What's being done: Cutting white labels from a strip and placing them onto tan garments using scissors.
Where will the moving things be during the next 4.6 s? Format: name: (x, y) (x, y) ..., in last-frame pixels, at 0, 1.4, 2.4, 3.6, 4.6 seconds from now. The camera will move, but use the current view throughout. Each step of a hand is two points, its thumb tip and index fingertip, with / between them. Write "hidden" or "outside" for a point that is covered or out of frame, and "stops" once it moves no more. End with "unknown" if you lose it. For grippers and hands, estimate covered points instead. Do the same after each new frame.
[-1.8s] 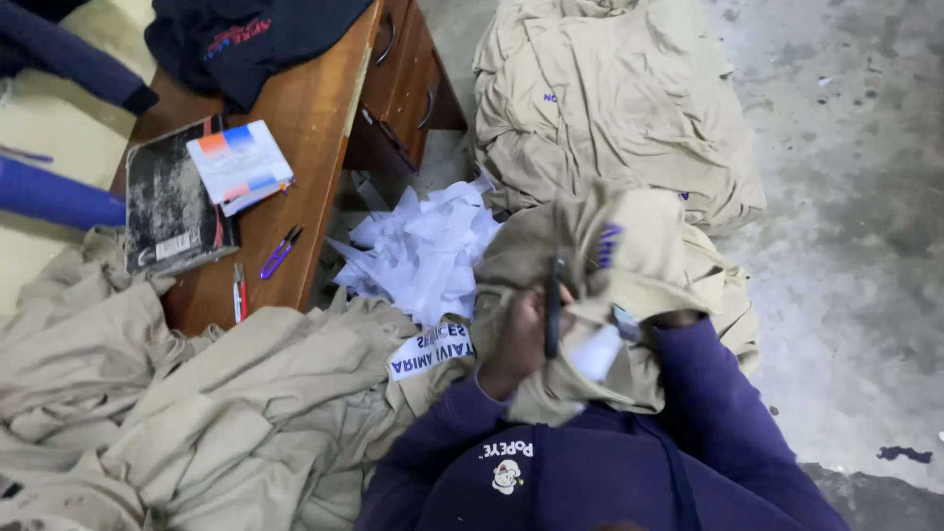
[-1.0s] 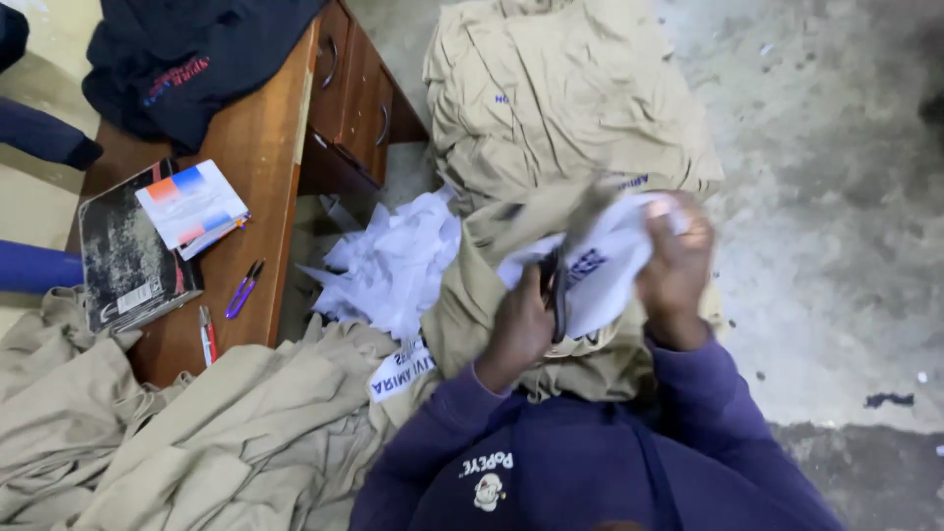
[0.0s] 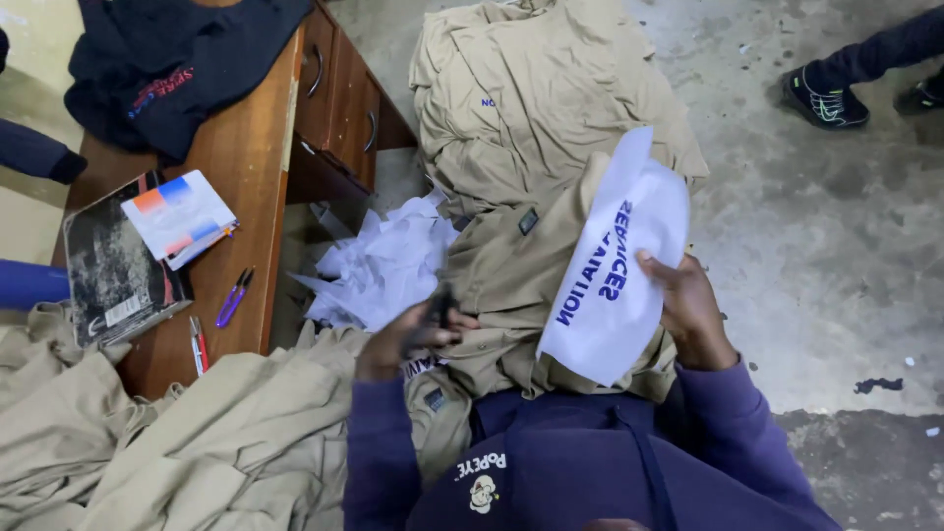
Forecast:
black-handled scissors: (440, 302) (502, 260) (525, 245) (450, 269) (466, 297)
long white backing offcut: hidden hidden (556, 275) (488, 292) (383, 272)
left hand: (457, 341)/(459, 319) (544, 289)/(521, 282) (542, 281)/(523, 271) (494, 290)/(473, 270) (525, 314)/(515, 313)
right hand: (620, 248)/(623, 254) (540, 282)/(554, 281) (544, 287)/(549, 284) (554, 276)/(544, 275) (529, 302)/(521, 302)

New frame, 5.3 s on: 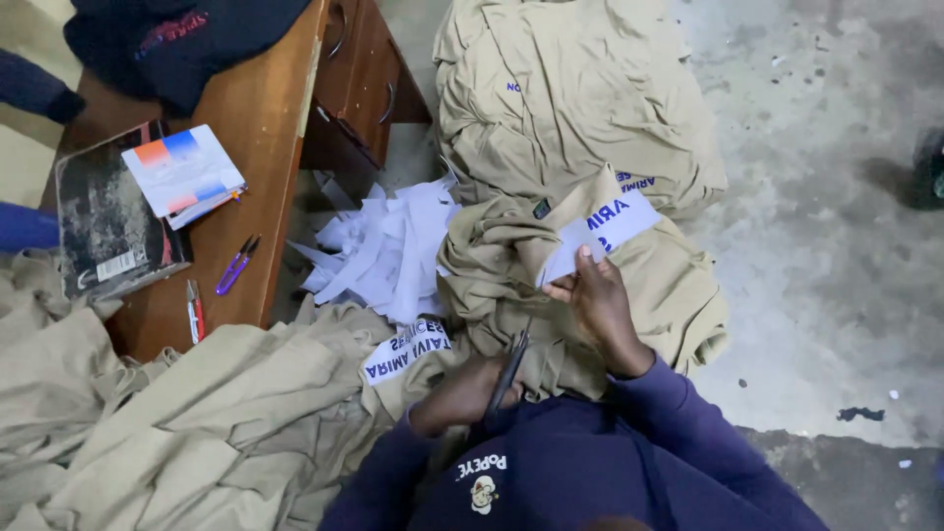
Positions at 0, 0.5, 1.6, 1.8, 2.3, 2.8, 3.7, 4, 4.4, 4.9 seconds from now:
black-handled scissors: (510, 369) (516, 332) (486, 184) (518, 213) (467, 243) (591, 278) (458, 301) (490, 222) (512, 291) (513, 321)
tan embroidered shirt: (538, 265) (536, 273) (555, 248) (559, 260) (560, 306) (556, 326) (540, 305) (551, 298) (560, 294) (541, 296)
small white backing scraps: hidden hidden (557, 325) (611, 308) hidden hidden (612, 297) hidden hidden hidden
left hand: (525, 385)/(518, 377) (514, 381)/(508, 371) (501, 226)/(477, 194) (538, 247)/(525, 239) (534, 294)/(525, 287) (595, 309)/(604, 277) (507, 305)/(483, 290) (533, 266)/(512, 251) (528, 331)/(516, 309) (526, 369)/(514, 361)
right hand: (582, 250)/(564, 259) (564, 275)/(550, 279) (553, 338)/(548, 348) (605, 313)/(602, 314) (559, 337)/(582, 362) (553, 381)/(576, 383) (581, 273)/(599, 280) (576, 274)/(571, 278) (525, 347)/(525, 325) (577, 289)/(575, 294)

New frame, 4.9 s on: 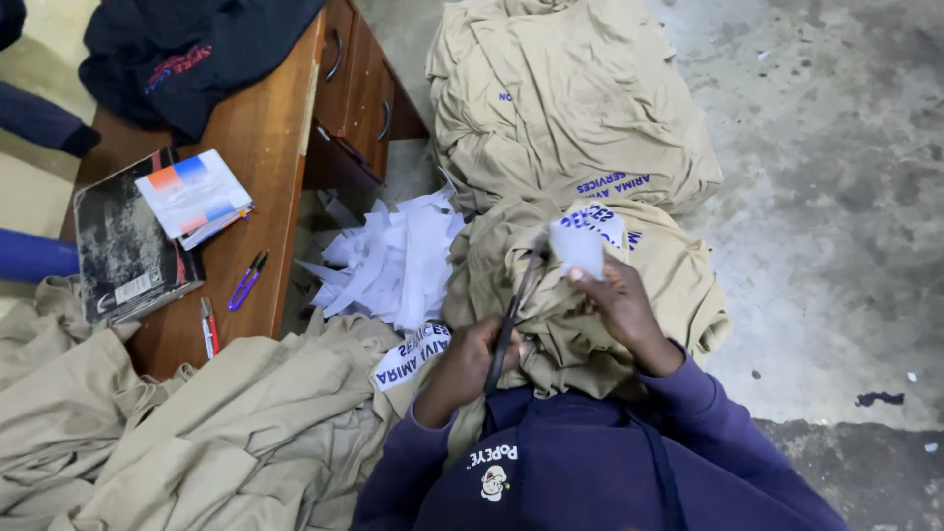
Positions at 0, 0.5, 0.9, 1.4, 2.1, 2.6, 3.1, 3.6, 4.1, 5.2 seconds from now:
black-handled scissors: (512, 313) (525, 340) (526, 342) (524, 330) (517, 342) (498, 253) (350, 256) (401, 342) hidden (533, 233)
tan embroidered shirt: (538, 288) (527, 280) (525, 283) (513, 284) (518, 287) (521, 285) (458, 309) (400, 415) (407, 389) (427, 362)
tan embroidered shirt: (676, 280) (676, 280) (676, 280) (676, 280) (676, 280) (676, 280) (676, 280) (676, 280) (676, 280) (614, 291)
small white backing scraps: hidden hidden hidden hidden hidden (579, 307) (619, 277) (543, 290) (489, 300) hidden
left hand: (529, 357)/(517, 351) (517, 401)/(513, 399) (517, 393)/(507, 387) (509, 385)/(497, 370) (512, 392)/(505, 392) (526, 279)/(485, 256) (426, 332)/(411, 282) (405, 394)/(395, 382) (422, 390)/(403, 396) (585, 282)/(575, 254)
right hand: (572, 278)/(571, 283) (584, 269)/(584, 287) (583, 277)/(578, 293) (555, 323)/(558, 331) (530, 344)/(544, 350) (577, 333)/(580, 340) (612, 296)/(613, 297) (461, 449)/(466, 454) (489, 304)/(485, 301) (627, 248)/(608, 246)

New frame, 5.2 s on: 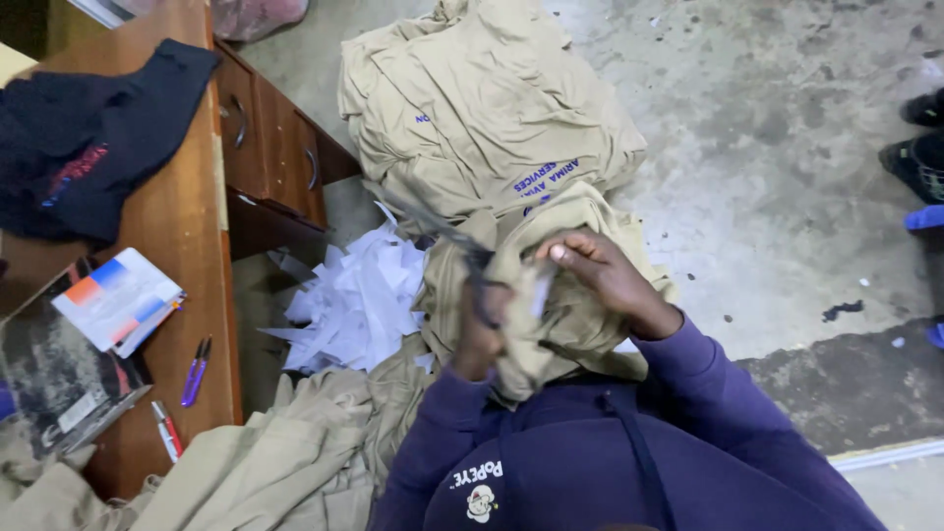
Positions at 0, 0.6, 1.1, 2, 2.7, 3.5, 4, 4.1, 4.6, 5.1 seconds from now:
black-handled scissors: (466, 248) (423, 252) (327, 247) (463, 287) (516, 303) (488, 287) (541, 313) (551, 299) (581, 286) (557, 288)
tan embroidered shirt: (553, 288) (517, 276) (512, 289) (534, 288) (542, 276) (528, 286) (522, 283) stops
left hand: (527, 283)/(513, 258) (469, 346)/(481, 304) (386, 259)/(384, 246) (493, 288)/(483, 289) (534, 321)/(521, 312) (536, 314)/(530, 298) (562, 314)/(547, 292) (567, 315)/(553, 289) (565, 291)/(556, 282) (541, 294)/(526, 301)
right hand: (555, 244)/(538, 245) (530, 257)/(545, 211) (543, 274)/(525, 279) (560, 253)/(549, 249) (537, 311)/(532, 297) (565, 298)/(571, 305) (560, 293)/(571, 295) (564, 290)/(563, 286) (573, 269)/(566, 283) (565, 253)/(561, 264)

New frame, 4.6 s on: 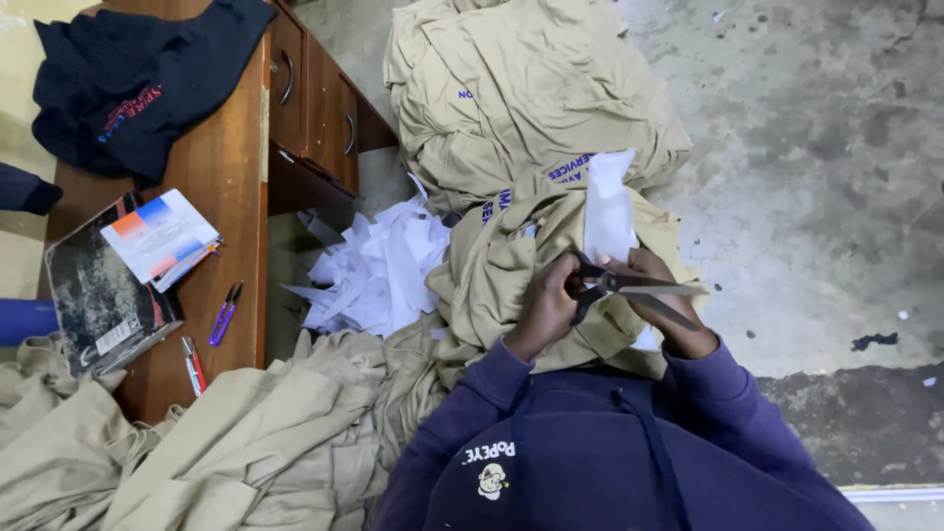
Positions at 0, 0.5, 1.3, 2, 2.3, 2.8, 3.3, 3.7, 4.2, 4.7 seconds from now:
black-handled scissors: (611, 282) (586, 281) (546, 358) (541, 342) (552, 323) (562, 322) (553, 297) (530, 266) (558, 311) (550, 322)
tan embroidered shirt: (549, 273) (546, 275) (551, 283) (542, 274) (531, 275) (539, 279) (532, 276) stops
ragged white backing offcut: hidden hidden hidden (607, 225) (601, 246) (613, 270) (585, 280) (568, 263) (667, 226) (669, 258)
left hand: (594, 284)/(585, 275) (569, 285)/(553, 291) (568, 368)/(561, 360) (546, 392)/(538, 386) (553, 374)/(543, 379) (569, 358)/(552, 362) (570, 340)/(564, 341) (553, 306)/(547, 305) (554, 359)/(566, 341) (555, 371)/(567, 348)
right hand: (604, 264)/(595, 277) (597, 246)/(592, 258) (606, 255)/(599, 276) (615, 260)/(600, 252) (602, 295)/(586, 277) (614, 328)/(600, 307) (590, 339)/(585, 346) (584, 331)/(578, 332) (674, 293)/(676, 271) (742, 319)/(730, 295)

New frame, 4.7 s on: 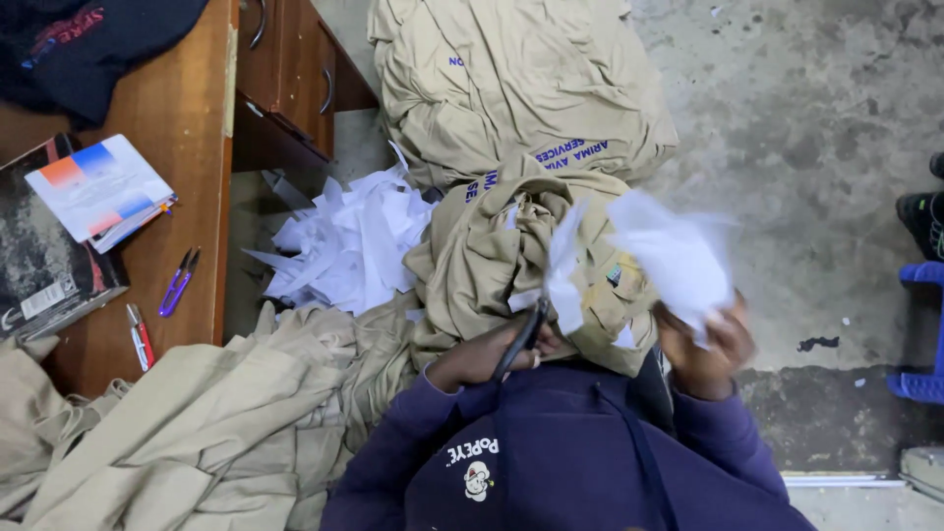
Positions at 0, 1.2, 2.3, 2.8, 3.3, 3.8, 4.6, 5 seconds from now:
black-handled scissors: (537, 313) (544, 294) (550, 302) (489, 277) (334, 223) (442, 210) (409, 251) (433, 251)
tan embroidered shirt: (524, 265) (524, 265) (524, 265) (550, 261) (524, 272) (541, 267) (545, 278) (544, 266)
ragged white backing offcut: (676, 263) (659, 302) (676, 334) (583, 295) (366, 234) (349, 237) stops
left hand: (539, 364)/(551, 340) (548, 340)/(551, 322) (559, 351)/(560, 340) (525, 329)/(522, 289) (363, 246)/(349, 247) (459, 194)/(457, 188) (471, 274)/(459, 268) (463, 267)/(448, 261)
right hand: (735, 328)/(726, 304) (609, 305)/(609, 302) (596, 323)/(602, 325) (561, 329)/(568, 335) (531, 303)/(522, 293) (552, 281)/(546, 294) (538, 195)/(547, 191) (493, 274)/(498, 242)

